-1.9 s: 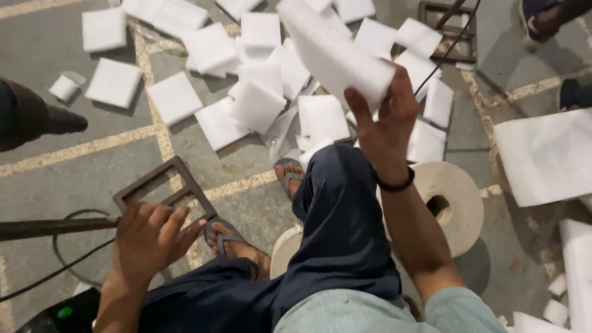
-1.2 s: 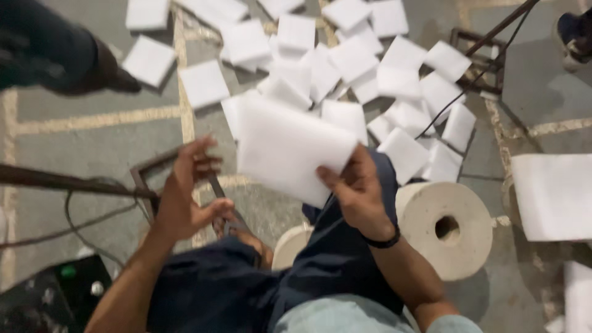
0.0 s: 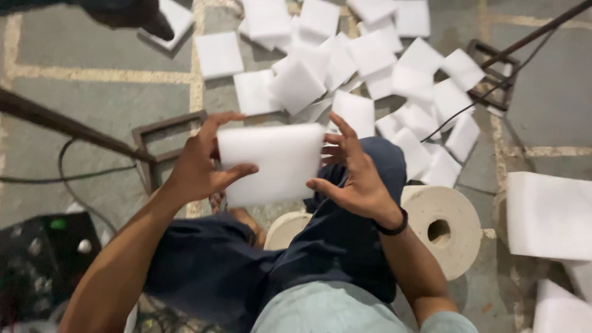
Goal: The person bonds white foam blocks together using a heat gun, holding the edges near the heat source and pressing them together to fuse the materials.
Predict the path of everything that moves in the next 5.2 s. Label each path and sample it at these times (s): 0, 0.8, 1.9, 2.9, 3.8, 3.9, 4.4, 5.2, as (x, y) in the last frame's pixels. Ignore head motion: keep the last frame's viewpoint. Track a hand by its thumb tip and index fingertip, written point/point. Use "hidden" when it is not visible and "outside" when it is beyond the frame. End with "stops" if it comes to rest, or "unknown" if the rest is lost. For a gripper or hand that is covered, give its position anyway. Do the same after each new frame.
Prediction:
white foam block: (271, 164) (282, 161) (256, 183) (264, 165) (238, 198) (238, 199) (238, 199) (226, 198)
left hand: (257, 172)/(243, 119) (266, 170)/(257, 130) (249, 186)/(246, 155) (244, 158)/(240, 133) (232, 194)/(234, 168) (232, 194)/(234, 169) (232, 193)/(233, 168) (221, 193)/(223, 170)
right hand: (308, 184)/(332, 114) (298, 181)/(325, 112) (385, 162)/(394, 137) (414, 164)/(407, 145) (421, 164)/(411, 144) (420, 163)/(410, 144) (437, 157)/(405, 148) (386, 132)/(403, 102)

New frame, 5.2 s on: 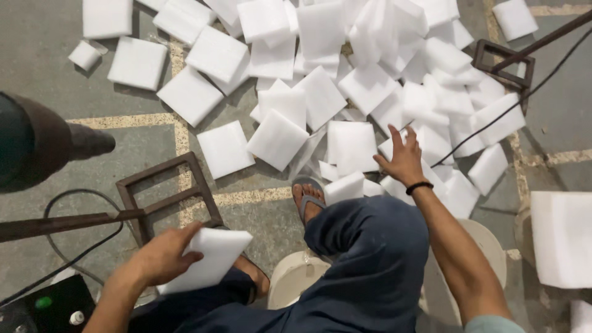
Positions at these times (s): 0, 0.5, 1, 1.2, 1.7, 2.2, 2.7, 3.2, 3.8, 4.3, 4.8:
white foam block: (207, 260) (221, 275) (216, 290) (224, 295) (233, 263) (250, 202) (235, 257) (234, 261) (247, 238) (252, 241) (251, 230)
white foam block: hidden hidden outside outside (413, 18) (365, 137) (283, 232) (266, 243) (304, 205) (268, 235) (268, 230)
left hand: (201, 256)/(202, 227) (200, 292)/(208, 257) (192, 302)/(198, 276) (199, 304)/(205, 281) (213, 272)/(214, 247) (211, 207)/(199, 187) (227, 244)/(227, 227) (228, 244)/(207, 223) (226, 234)/(182, 197) (222, 243)/(185, 208) (222, 230)/(189, 203)
right hand: (375, 158)/(392, 125) (388, 68)/(401, 46) (384, 60)/(389, 34) (387, 59)/(389, 36) (418, 35)/(446, 10) (378, 125)/(382, 80) (278, 238)/(285, 183) (258, 269)/(268, 193) (295, 206)/(290, 166) (285, 217)/(281, 172) (274, 202)/(270, 169)

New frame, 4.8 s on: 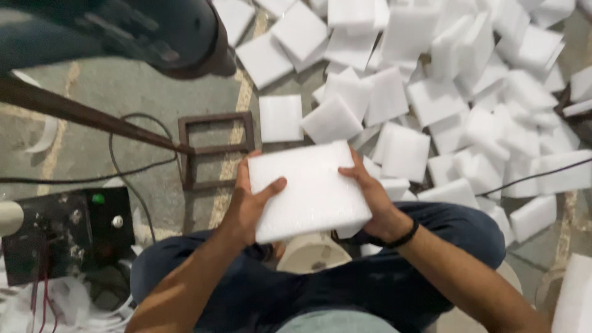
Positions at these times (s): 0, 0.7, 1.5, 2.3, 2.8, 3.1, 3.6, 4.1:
white foam block: (308, 191) (298, 194) (294, 212) (299, 212) (299, 210) (298, 209) (288, 195) (245, 126)
white foam block: (324, 196) (307, 194) (303, 212) (310, 212) (310, 210) (309, 210) (300, 193) (295, 105)
left hand: (286, 182)/(260, 153) (274, 184)/(252, 154) (273, 201)/(251, 176) (279, 201)/(256, 176) (282, 197)/(258, 170) (283, 199)/(255, 168) (272, 191)/(239, 158) (228, 120)/(205, 97)
right hand: (341, 170)/(338, 144) (336, 158)/(332, 137) (314, 182)/(321, 160) (326, 187)/(332, 165) (328, 187)/(334, 163) (328, 185)/(332, 159) (327, 154)/(317, 136) (290, 58)/(263, 65)

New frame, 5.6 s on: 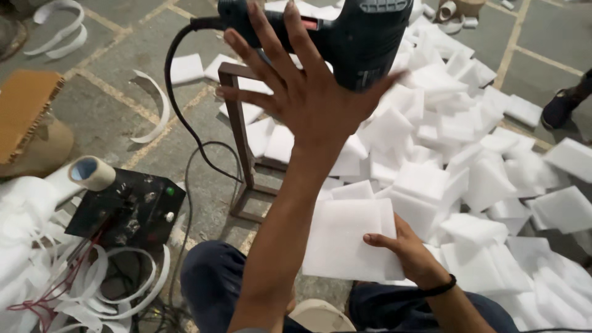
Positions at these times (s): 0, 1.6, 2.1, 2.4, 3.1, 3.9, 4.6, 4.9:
white foam block: (344, 239) hidden hidden hidden (396, 233) (379, 218) (357, 228) (354, 225)
white foam block: (384, 236) hidden hidden hidden hidden (384, 197) (377, 210) (390, 208)
left hand: (409, 70)/(293, 3) outside outside outside outside outside outside (188, 272)/(188, 277)

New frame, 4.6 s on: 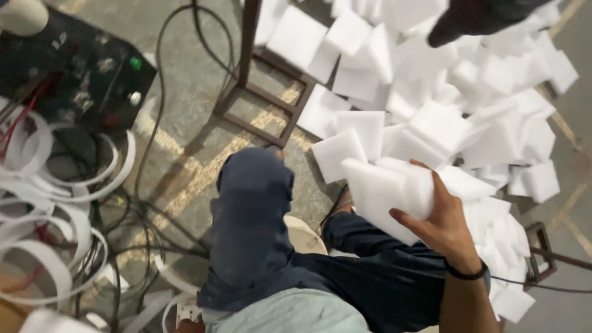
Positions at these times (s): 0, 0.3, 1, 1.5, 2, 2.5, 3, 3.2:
white foam block: (381, 199) (382, 197) (367, 198) (371, 201) (363, 183) (357, 174) (352, 101) (355, 63)
white foam block: (412, 185) (433, 190) (426, 210) (432, 207) (382, 188) (374, 178) (408, 112) (409, 90)
left hand: (191, 268)/(197, 278) (173, 215)/(172, 218) (371, 202)/(336, 141) (365, 200)/(338, 151) (356, 177)/(335, 115) (348, 167)/(328, 115) (347, 92)/(324, 52) (356, 50)/(333, 15)
right hand: (393, 211)/(415, 160) (403, 217)/(430, 158) (463, 196)/(416, 156) (455, 198)/(415, 144) (408, 173)/(417, 142) (423, 152)/(408, 133) (433, 69)/(398, 60) (440, 27)/(404, 23)

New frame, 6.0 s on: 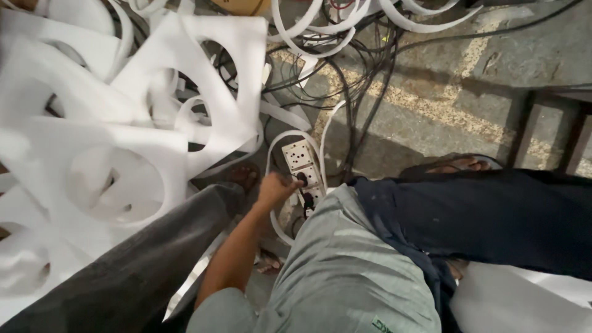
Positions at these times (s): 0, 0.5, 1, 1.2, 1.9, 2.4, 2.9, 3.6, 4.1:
white foam block: hidden hidden hidden (544, 288) (552, 265) outside outside (558, 208) outside
white foam block: hidden hidden hidden (566, 302) (550, 275) outside outside (543, 253) outside
left hand: (299, 184)/(287, 187) (310, 177)/(303, 187) (316, 177)/(313, 174) (323, 163)/(312, 162) (537, 239)/(529, 205) outside outside (526, 256)/(561, 254) outside

